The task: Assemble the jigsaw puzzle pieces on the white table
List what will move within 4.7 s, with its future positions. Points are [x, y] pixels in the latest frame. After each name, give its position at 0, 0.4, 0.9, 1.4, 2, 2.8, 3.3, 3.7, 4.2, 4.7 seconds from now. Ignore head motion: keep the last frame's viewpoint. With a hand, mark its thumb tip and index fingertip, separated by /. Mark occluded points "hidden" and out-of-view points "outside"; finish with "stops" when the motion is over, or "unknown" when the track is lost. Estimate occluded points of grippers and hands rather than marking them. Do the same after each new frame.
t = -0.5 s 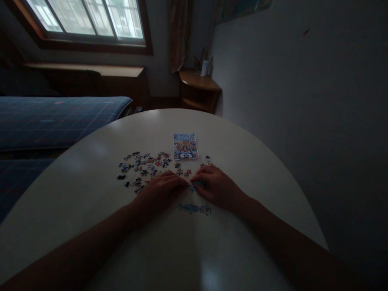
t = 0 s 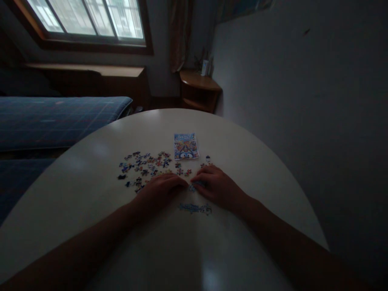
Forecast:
left hand: [182, 184]/[186, 188] [182, 185]/[186, 186] [183, 184]/[186, 184] [182, 183]/[186, 183] [189, 193]/[194, 193] [191, 196]/[194, 194] [190, 189]/[192, 185] [190, 189]/[189, 189] stops
right hand: [196, 186]/[191, 182] [196, 190]/[191, 183] [195, 192]/[191, 186] [194, 192]/[191, 185] [199, 193]/[193, 183] [204, 191]/[191, 180] [202, 190]/[188, 174] [200, 195]/[194, 186] stops

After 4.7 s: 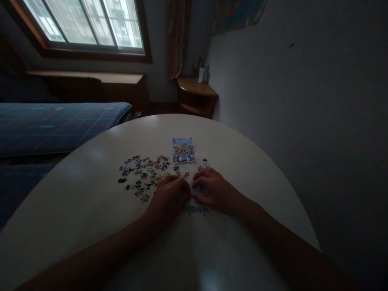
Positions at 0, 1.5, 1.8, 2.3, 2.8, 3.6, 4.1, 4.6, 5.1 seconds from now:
left hand: [187, 191]/[188, 193] [191, 193]/[193, 193] [190, 193]/[193, 193] [191, 195]/[193, 194] [183, 188]/[185, 186] [176, 186]/[181, 186] [174, 187]/[181, 187] [174, 187]/[181, 186] [181, 198]/[188, 194]
right hand: [195, 196]/[193, 189] [199, 195]/[194, 186] [198, 195]/[194, 187] [198, 195]/[194, 187] [201, 192]/[196, 185] [198, 194]/[197, 190] [198, 192]/[200, 191] stops

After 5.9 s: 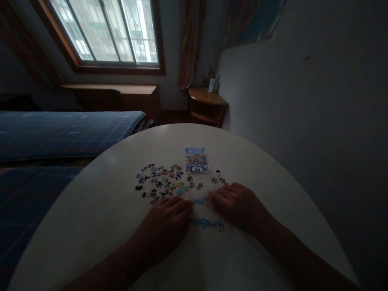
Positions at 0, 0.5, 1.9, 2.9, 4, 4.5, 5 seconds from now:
left hand: [191, 216]/[194, 216] [188, 215]/[193, 213] [164, 184]/[169, 180] [167, 183]/[167, 183] [191, 205]/[192, 201] [192, 207]/[198, 204] [184, 202]/[192, 205]
right hand: [212, 198]/[214, 201] [205, 210]/[211, 211] [208, 212]/[212, 212] [229, 201]/[233, 205] [205, 212]/[206, 206] [207, 208]/[207, 203] [207, 210]/[207, 204]

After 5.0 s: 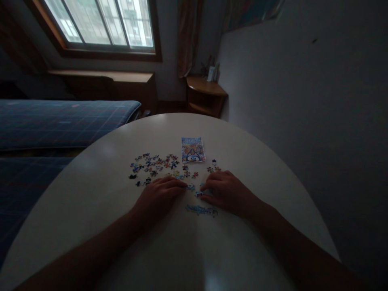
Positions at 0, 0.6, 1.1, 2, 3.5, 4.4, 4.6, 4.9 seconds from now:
left hand: [179, 191]/[187, 193] [176, 183]/[180, 183] [180, 189]/[182, 189] [155, 164]/[155, 164] [143, 161]/[143, 154] [128, 164]/[133, 166] [128, 164]/[130, 168] [130, 165]/[133, 166]
right hand: [202, 198]/[202, 192] [223, 178]/[224, 177] [218, 183]/[218, 178] [214, 195]/[209, 190] [217, 193]/[213, 192] [218, 190]/[214, 191] stops

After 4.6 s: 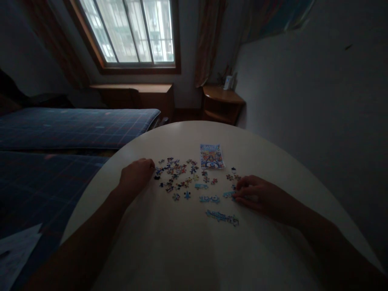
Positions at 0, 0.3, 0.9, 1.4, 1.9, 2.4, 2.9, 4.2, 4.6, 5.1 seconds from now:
short strip of light blue puzzle pieces: [209, 200] [209, 200] [209, 200] [209, 200] [212, 200] [215, 200] stops
single blue puzzle piece: [154, 166] [156, 166] [155, 168] [198, 183] [211, 200] [221, 202] [220, 204] [219, 200] stops
left hand: [153, 167]/[153, 170] [154, 167]/[156, 169] [153, 167]/[153, 168] [199, 184]/[194, 184] [211, 201]/[204, 202] [204, 202]/[210, 197] [205, 203]/[211, 201] [204, 206]/[215, 203] stops
right hand: [239, 200]/[234, 200] [238, 199]/[234, 200] [238, 199]/[235, 200] [229, 193]/[225, 188] [216, 203]/[213, 198] [227, 202]/[223, 198] [223, 206]/[222, 197] stops

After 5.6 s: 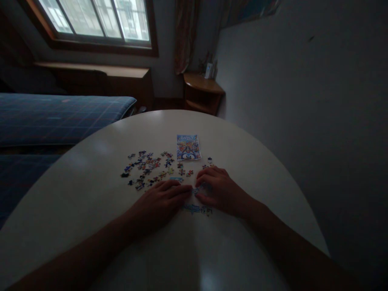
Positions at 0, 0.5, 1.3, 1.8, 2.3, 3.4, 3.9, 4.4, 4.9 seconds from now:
short strip of light blue puzzle pieces: [193, 191] [192, 190] [192, 191] [190, 193] [190, 193] [190, 192] [185, 188] stops
left hand: [179, 200]/[191, 195] [180, 200]/[191, 194] [180, 201]/[190, 194] [181, 202]/[187, 200] [181, 203]/[189, 202] [180, 202]/[188, 201] [178, 199]/[186, 195] [172, 189]/[174, 190] [173, 189]/[177, 190]
right hand: [198, 196]/[197, 187] [197, 195]/[196, 191] [201, 195]/[197, 197] [198, 187]/[196, 187] [197, 188]/[193, 185] [198, 187]/[188, 183] [199, 193]/[196, 186] [199, 192]/[198, 182] [198, 196]/[198, 188]

